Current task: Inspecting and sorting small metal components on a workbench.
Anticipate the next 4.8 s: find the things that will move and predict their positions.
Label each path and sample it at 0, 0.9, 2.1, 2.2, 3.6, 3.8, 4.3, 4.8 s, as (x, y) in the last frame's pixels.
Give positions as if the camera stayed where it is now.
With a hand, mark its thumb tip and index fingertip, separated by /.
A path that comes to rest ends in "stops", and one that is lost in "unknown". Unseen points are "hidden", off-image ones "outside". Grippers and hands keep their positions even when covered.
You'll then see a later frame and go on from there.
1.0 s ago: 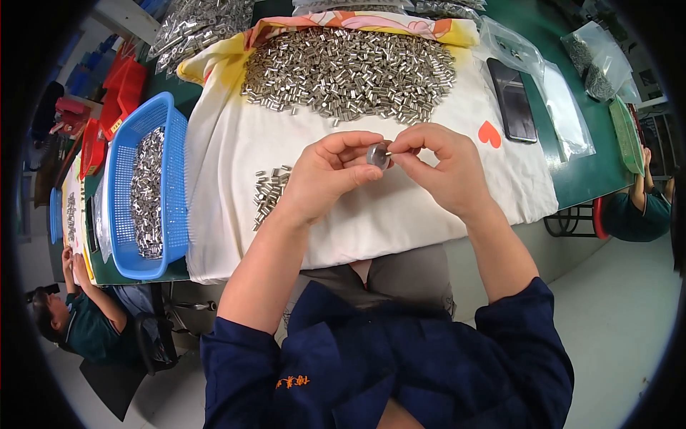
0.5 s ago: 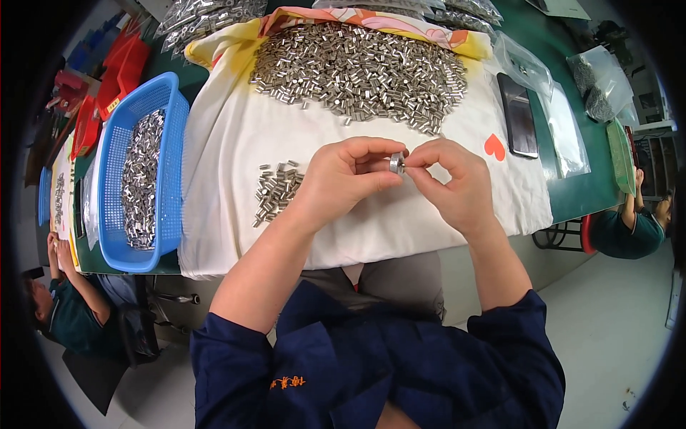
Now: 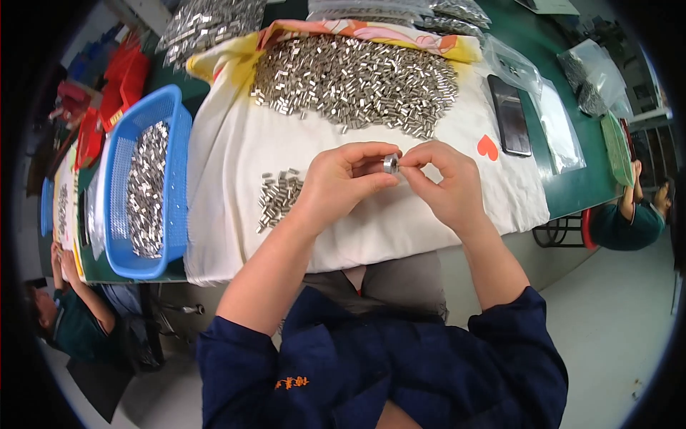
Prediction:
round metal ring gauge: (391, 164) (451, 172) (429, 159) (430, 158) (329, 195) (286, 211) (266, 225) (341, 190)
left hand: (386, 180)/(388, 149) (441, 166)/(443, 170) (434, 176)/(438, 149) (432, 176)/(439, 149) (330, 212)/(317, 195) (289, 227)/(274, 215) (273, 240)/(262, 228) (340, 200)/(333, 187)
right hand: (411, 165)/(411, 160) (450, 179)/(450, 163) (442, 156)/(428, 152) (442, 157)/(429, 153) (534, 83)/(534, 76) (528, 102)/(529, 93) (293, 207)/(278, 167) (372, 135)/(364, 111)

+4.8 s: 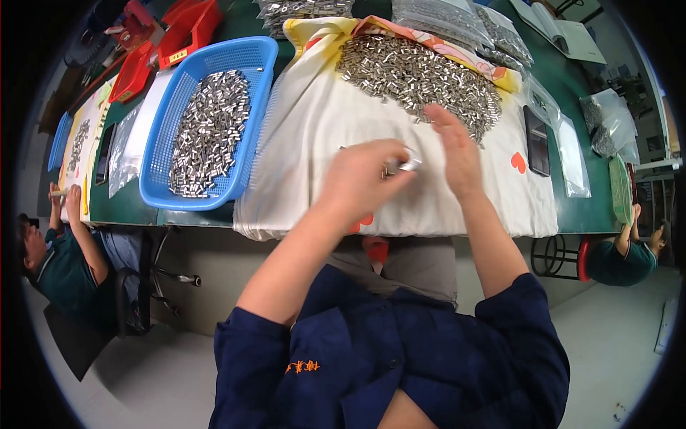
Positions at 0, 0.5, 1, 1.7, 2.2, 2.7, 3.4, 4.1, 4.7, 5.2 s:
round metal ring gauge: (409, 165) (444, 161) stops
handful of small metal tubes: (363, 165) (363, 165) (351, 171) (373, 197) (384, 208) (360, 228) (334, 249) (355, 240) (356, 240) (361, 237)
left hand: (406, 174)/(402, 162) (404, 238)/(406, 231) (357, 226)/(373, 230) (362, 213)/(392, 223) (368, 207)/(402, 216) (373, 213)/(401, 221) (331, 228)/(344, 234) (349, 214)/(371, 216) (354, 211)/(371, 212) (356, 212)/(377, 213)
right hand: (441, 127)/(433, 108) (392, 154)/(380, 128) (372, 191)/(365, 168) (370, 203)/(371, 188) (377, 202)/(376, 197) (374, 257)/(366, 251) (337, 163)/(333, 147) (359, 191)/(355, 181) (361, 238)/(357, 229) (388, 237)/(380, 227)

